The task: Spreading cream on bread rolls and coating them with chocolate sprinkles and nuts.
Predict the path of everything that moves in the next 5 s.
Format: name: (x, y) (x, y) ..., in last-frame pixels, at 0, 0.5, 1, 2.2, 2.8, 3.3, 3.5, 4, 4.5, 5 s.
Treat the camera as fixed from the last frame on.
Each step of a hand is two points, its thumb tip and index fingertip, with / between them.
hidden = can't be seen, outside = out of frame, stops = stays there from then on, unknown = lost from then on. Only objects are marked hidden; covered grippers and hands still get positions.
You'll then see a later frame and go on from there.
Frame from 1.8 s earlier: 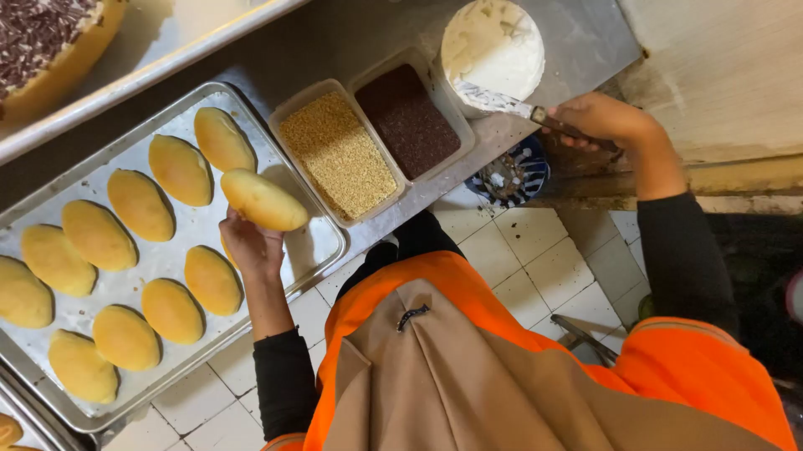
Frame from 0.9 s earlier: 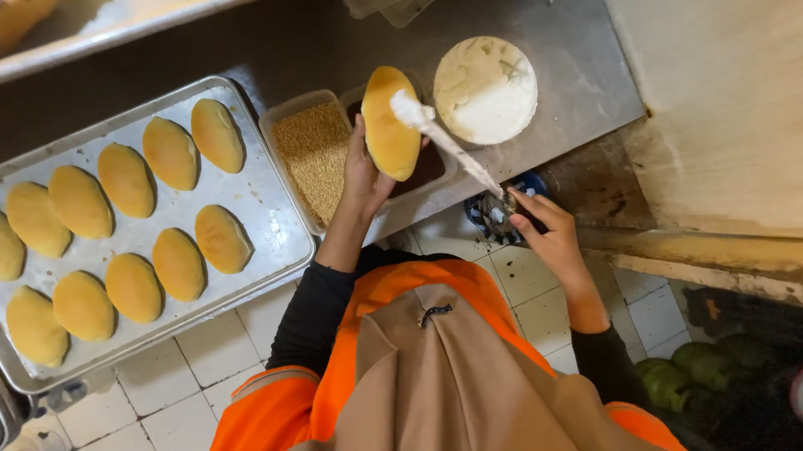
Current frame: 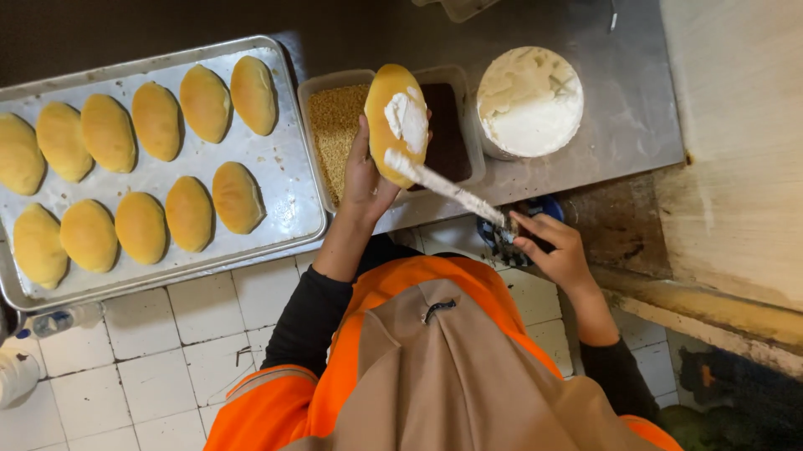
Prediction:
oval bread roll: (397, 125) (394, 142) (388, 151) (385, 144) (388, 153) (385, 155) (389, 154) (374, 141) (358, 137) (364, 128)
wooden-handled spatula: (481, 208) (491, 186) (496, 182) (485, 210) (493, 185) (486, 209) (488, 188) (475, 208) (472, 211) (456, 202)
left hand: (357, 112)/(403, 102) (353, 136)/(390, 124) (354, 141)/(388, 127) (349, 145)/(373, 124) (357, 158)/(376, 135) (351, 157)/(374, 130) (356, 161)/(377, 137) (338, 145)/(366, 121) (322, 139)/(354, 118) (325, 134)/(362, 108)
right hand: (512, 240)/(511, 215) (522, 220)/(523, 199) (527, 219)/(529, 196) (532, 227)/(528, 203) (529, 209)/(531, 185) (528, 224)/(526, 202) (524, 213)/(525, 192) (522, 222)/(517, 202) (518, 224)/(517, 203) (500, 222)/(507, 218)

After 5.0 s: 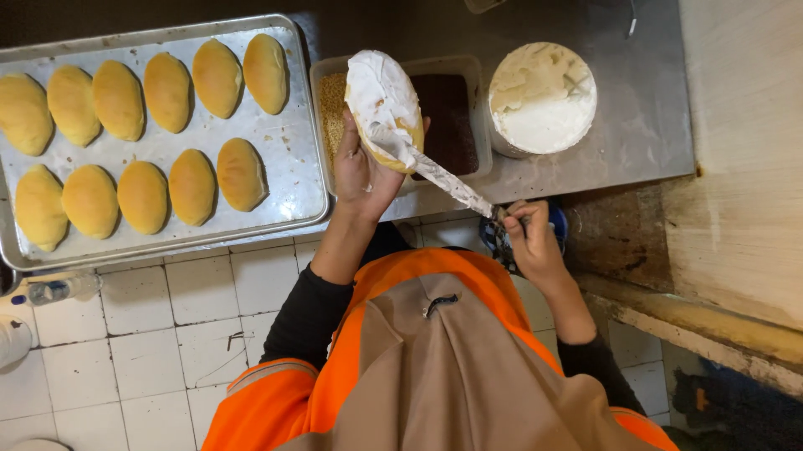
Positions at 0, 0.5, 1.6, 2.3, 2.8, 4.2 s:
oval bread roll: (384, 110) (383, 112) (381, 114) (363, 108) (381, 114) (343, 111)
wooden-handled spatula: (467, 195) (477, 176) (473, 196) (464, 193) (478, 193) (460, 207)
left hand: (344, 113)/(383, 90) (344, 114)/(377, 93) (342, 113)/(378, 89) (324, 116)/(342, 83) (343, 118)/(368, 91) (312, 108)/(338, 91)
right hand: (510, 219)/(517, 216) (517, 212)/(519, 201) (504, 218)/(502, 206) (496, 218)/(498, 204) (509, 215)/(511, 199) (496, 228)/(497, 216)

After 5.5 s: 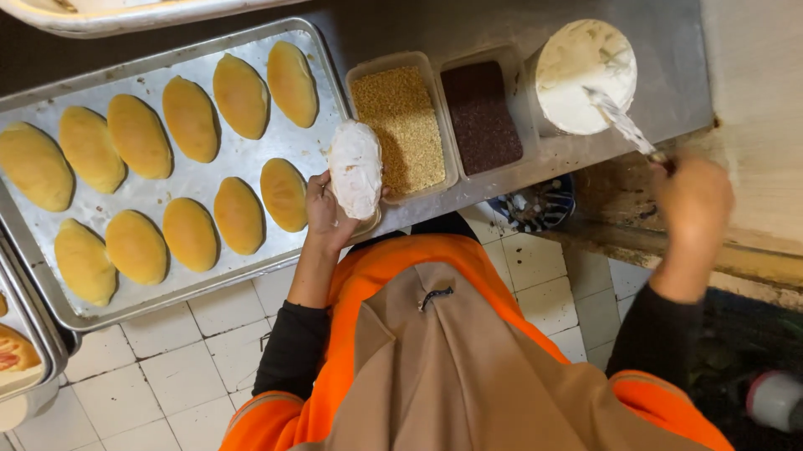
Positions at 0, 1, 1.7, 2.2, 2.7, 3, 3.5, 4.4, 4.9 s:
oval bread roll: (355, 169) (423, 156) (463, 129) (466, 130) (465, 122) (471, 119) (467, 122) (464, 125) (478, 123)
wooden-handled spatula: (640, 142) (609, 141) stops
left hand: (327, 173)/(355, 153) (392, 150)/(418, 145) (444, 114)/(460, 119) (460, 109)/(456, 106) (454, 104)/(452, 105) (460, 98)/(467, 102) (455, 100)/(463, 108) (446, 106)/(457, 112) (463, 101)/(477, 113)
right hand: (660, 168)/(670, 166) (463, 145)/(469, 81) (503, 123)/(501, 111) (516, 84)/(503, 84) (485, 151)/(498, 97) (476, 156)/(489, 114) (510, 112)/(508, 87) (481, 140)/(486, 116) (520, 100)/(507, 81)

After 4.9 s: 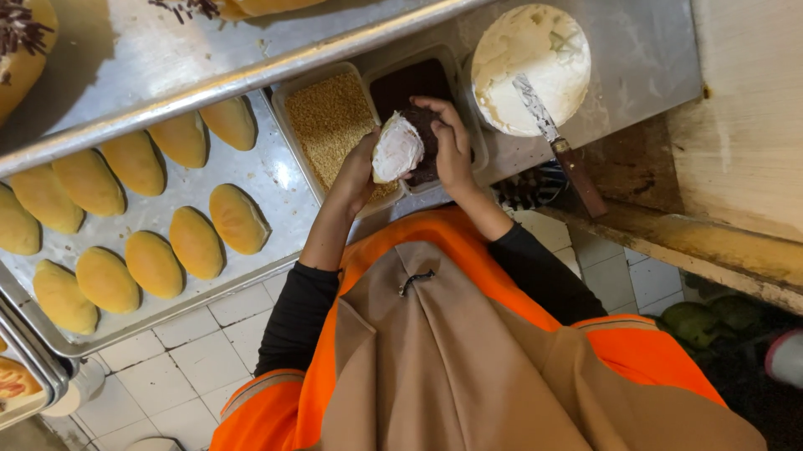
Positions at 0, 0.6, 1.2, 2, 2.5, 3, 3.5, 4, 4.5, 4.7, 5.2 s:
left hand: (379, 126)/(401, 133) (372, 128)/(398, 133) (362, 127)/(382, 135) (372, 126)/(397, 136) (380, 124)/(404, 131) (385, 123)/(409, 135) (395, 124)/(399, 120) (377, 143)/(395, 141) (391, 152)/(399, 122) (401, 157)/(402, 111) (400, 156)/(391, 112)
right hand: (435, 121)/(418, 102) (460, 105)/(432, 80) (428, 158)/(431, 110) (453, 115)/(428, 97) (437, 130)/(401, 107) (431, 127)/(395, 103) (445, 109)/(427, 92) (450, 98)/(429, 96) (464, 82)/(434, 97) (469, 76)/(435, 87) (449, 94)/(432, 97)

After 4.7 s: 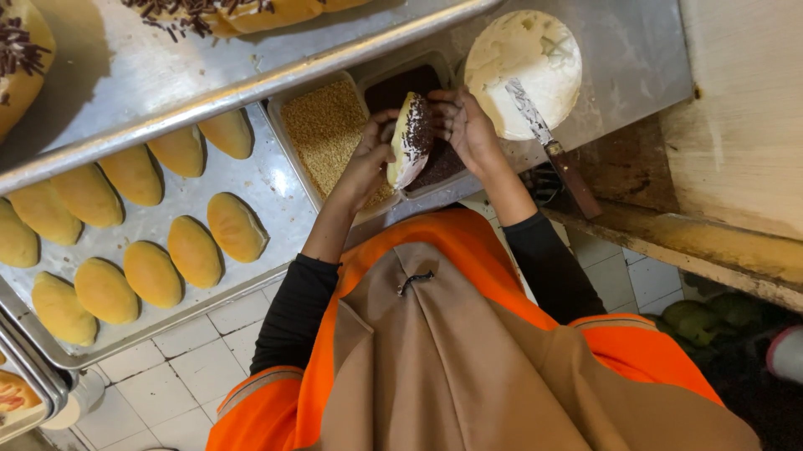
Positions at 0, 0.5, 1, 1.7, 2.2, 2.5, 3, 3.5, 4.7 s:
oval bread roll: (410, 140) (405, 148) (386, 151) (251, 193) (247, 195) (255, 186) (261, 186) (261, 184) (269, 182)
left hand: (396, 160)/(397, 114) (396, 160)/(386, 116) (374, 184)/(366, 125) (191, 205)/(229, 169) (188, 204)/(209, 174) (205, 197)/(220, 162) (219, 194)/(231, 158) (214, 196)/(230, 157) (223, 190)/(239, 154)
right hand: (463, 80)/(430, 90) (444, 97)/(427, 100) (418, 131)/(417, 112) (319, 181)/(307, 147) (334, 189)/(326, 159) (309, 178)/(312, 157) (295, 174)/(291, 168) (332, 194)/(323, 152) (336, 195)/(332, 148)

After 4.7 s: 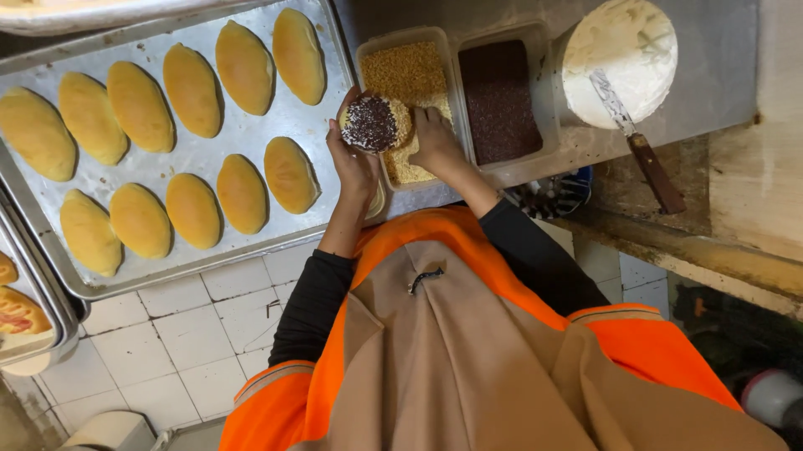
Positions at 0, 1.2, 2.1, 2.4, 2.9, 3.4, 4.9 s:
oval bread roll: (375, 123) (372, 125) (386, 125) (392, 124) (379, 120) (373, 124) (289, 170)
left hand: (330, 121)/(352, 88) (321, 124)/(345, 91) (351, 118)/(374, 90) (356, 117)/(383, 95) (329, 115)/(353, 85) (316, 116)/(346, 101) (259, 223)/(294, 211)
right hand: (411, 158)/(417, 110) (408, 162)/(417, 119) (420, 112)/(397, 92) (429, 111)/(415, 86) (454, 99)/(430, 84) (448, 103)/(418, 101) (244, 110)/(264, 132)

